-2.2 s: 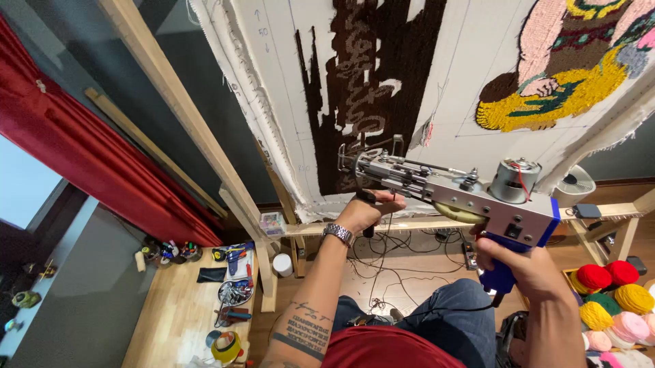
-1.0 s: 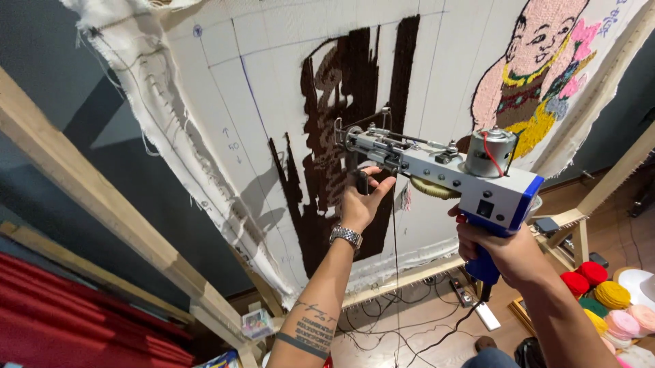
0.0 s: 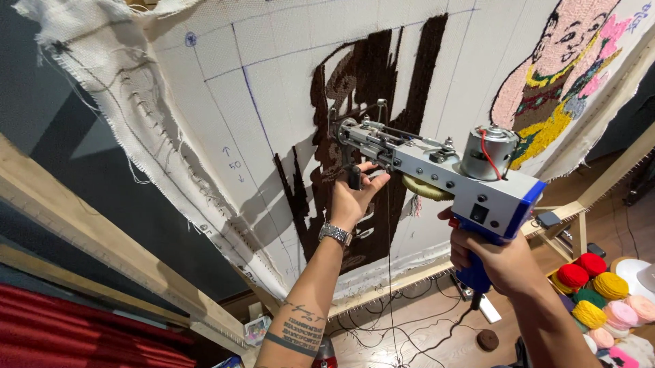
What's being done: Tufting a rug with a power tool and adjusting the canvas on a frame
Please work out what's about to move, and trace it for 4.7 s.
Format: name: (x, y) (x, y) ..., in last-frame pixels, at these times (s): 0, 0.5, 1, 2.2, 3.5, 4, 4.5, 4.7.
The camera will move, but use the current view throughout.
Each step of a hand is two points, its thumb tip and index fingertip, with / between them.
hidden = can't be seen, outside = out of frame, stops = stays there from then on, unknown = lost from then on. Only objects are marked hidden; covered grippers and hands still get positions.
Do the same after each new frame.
silver and blue tufting gun: (438, 174) (420, 170) (430, 192) (408, 185) (404, 169) (406, 185) (401, 179) (390, 165)
left hand: (383, 178)/(376, 167) (380, 170)/(350, 147) (378, 188)/(319, 128) (365, 176)/(314, 119) (357, 176)/(349, 172) (352, 175)/(332, 194) (344, 169)/(333, 197) (336, 158)/(325, 189)
right hand: (454, 235)/(445, 219) (433, 230)/(428, 220) (437, 253)/(442, 265) (421, 243)/(418, 245) (410, 234)/(408, 228) (419, 248)/(411, 231) (418, 245)/(414, 243) (409, 230)/(403, 233)

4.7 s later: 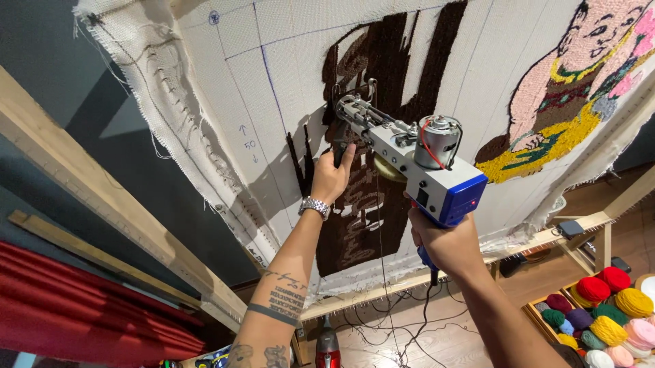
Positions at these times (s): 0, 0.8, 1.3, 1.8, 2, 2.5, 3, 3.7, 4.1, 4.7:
silver and blue tufting gun: (401, 152) (398, 148) (398, 147) (399, 143) (397, 143) (403, 138) (400, 137) (403, 126) (402, 124) (408, 118)
left hand: (349, 146)/(337, 176) (344, 137)/(337, 168) (340, 137)/(336, 166) (339, 132)/(336, 160) (335, 130)/(333, 159) (340, 127)/(335, 154) (339, 125)/(335, 150) (344, 113)/(325, 142) (339, 118)/(333, 144) (342, 104)/(322, 134)
right hand: (416, 216)/(409, 218) (405, 205)/(397, 198) (403, 208)/(394, 198) (404, 203)/(395, 199) (402, 202)/(393, 196) (403, 196)/(397, 199) (401, 196)/(393, 193) (403, 187)/(402, 177) (403, 191)/(398, 185) (408, 182)/(403, 174)

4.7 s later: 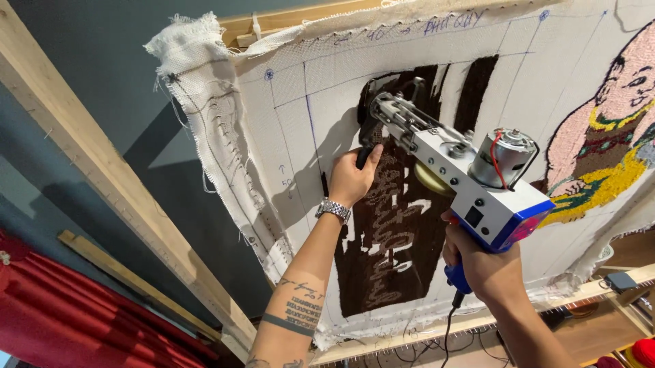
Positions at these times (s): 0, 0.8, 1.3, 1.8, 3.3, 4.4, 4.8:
silver and blue tufting gun: (449, 166) (461, 163) (522, 176) (542, 184) (507, 172) (463, 168) (469, 161)
left hand: (382, 149)/(361, 176) (388, 143)/(363, 166) (447, 184)/(458, 176) (463, 195)/(474, 190) (444, 203)/(445, 202) (422, 169)/(415, 166) (424, 165)/(417, 159)
right hand: (450, 229)/(445, 221) (467, 232)/(461, 223) (537, 252)/(525, 229) (560, 267)/(543, 240) (524, 245)/(512, 225) (471, 238)/(470, 233) (469, 233)/(468, 230)

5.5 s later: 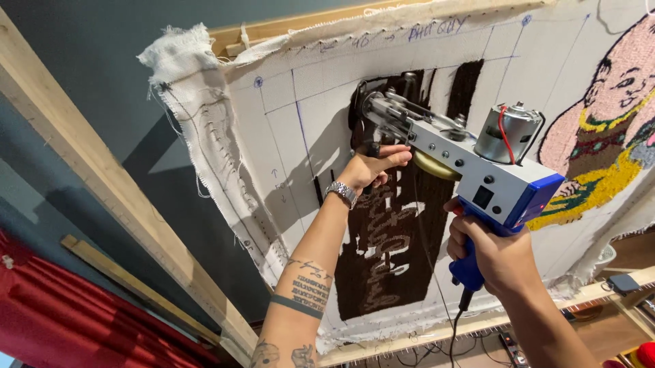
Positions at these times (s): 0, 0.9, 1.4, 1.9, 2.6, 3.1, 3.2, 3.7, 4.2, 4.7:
silver and blue tufting gun: (453, 153) (487, 163) (512, 178) (568, 192) (610, 202) (514, 216) (470, 215) (369, 231) (357, 245) (369, 234)
left hand: (410, 155)/(405, 150) (424, 167)/(433, 159) (447, 186)/(459, 180) (476, 187)/(481, 190) (499, 185)/(507, 185) (430, 218)/(438, 217) (395, 220)/(408, 222) (317, 249)/(328, 254) (309, 251)/(311, 266) (319, 235)/(322, 257)
right hand: (450, 221)/(451, 220) (500, 238)/(485, 209) (530, 255)/(510, 231) (578, 290)/(553, 252) (608, 310)/(580, 270) (560, 267)/(516, 252) (520, 264)/(495, 240) (402, 159)/(398, 147) (356, 147)/(361, 117) (360, 143)/(359, 115)

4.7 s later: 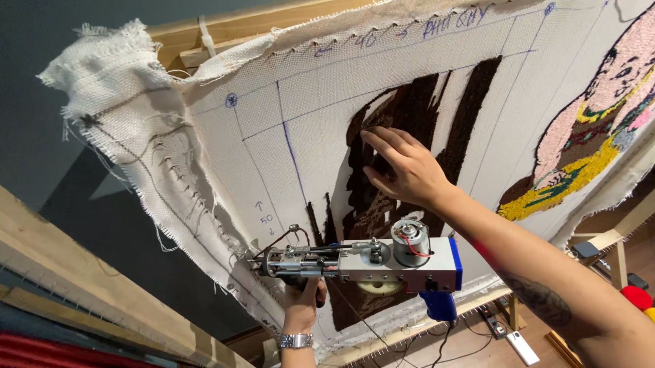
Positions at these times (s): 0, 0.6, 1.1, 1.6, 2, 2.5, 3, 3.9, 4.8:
silver and blue tufting gun: (374, 263) (379, 273) (377, 283) (378, 286) (381, 289) (389, 285) (389, 287) (440, 259) (524, 276)
left hand: (317, 270)/(322, 296) (320, 281)/(326, 305) (318, 287)/(322, 312) (316, 293)/(321, 315) (320, 292)/(322, 319) (328, 291)/(332, 315) (324, 293)/(328, 326) (365, 278)/(373, 271) (425, 40)/outside
right hand: (366, 168)/(364, 134) (365, 166)/(364, 131) (360, 157)/(367, 115) (373, 160)/(378, 121) (358, 155)/(366, 110) (375, 163)/(371, 118) (367, 156)/(364, 112) (469, 311)/(469, 300) (530, 316)/(535, 319)

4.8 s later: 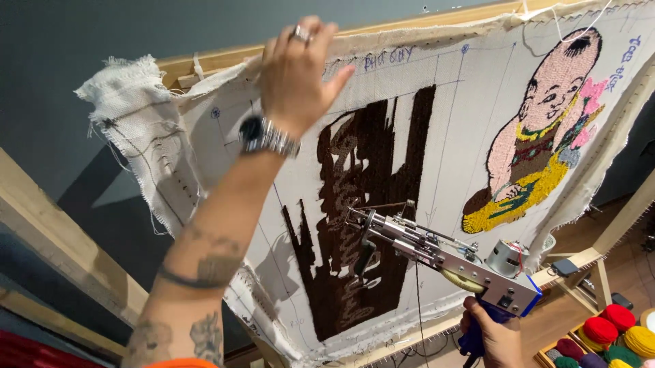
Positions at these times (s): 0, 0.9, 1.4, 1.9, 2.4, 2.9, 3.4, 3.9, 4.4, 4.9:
silver and blue tufting gun: (463, 265) (461, 274) (485, 281) (471, 278) (476, 289) (516, 326) (561, 330) (527, 303) (503, 283) (650, 325)
left hand: (355, 70)/(337, 32) (330, 77)/(375, 33) (355, 188)/(355, 135) (351, 212)/(352, 163) (341, 220)/(360, 173) (351, 238)/(369, 191) (359, 254)/(370, 213) (443, 294)/(438, 307) (421, 278)/(410, 276) (542, 286)/(529, 290)
right hand: (466, 298)/(472, 302) (469, 306)/(474, 310) (490, 316)/(495, 323) (475, 311)/(485, 321) (482, 325)/(491, 332) (526, 367)/outside outside (583, 351)/outside (568, 311)/(555, 302) outside

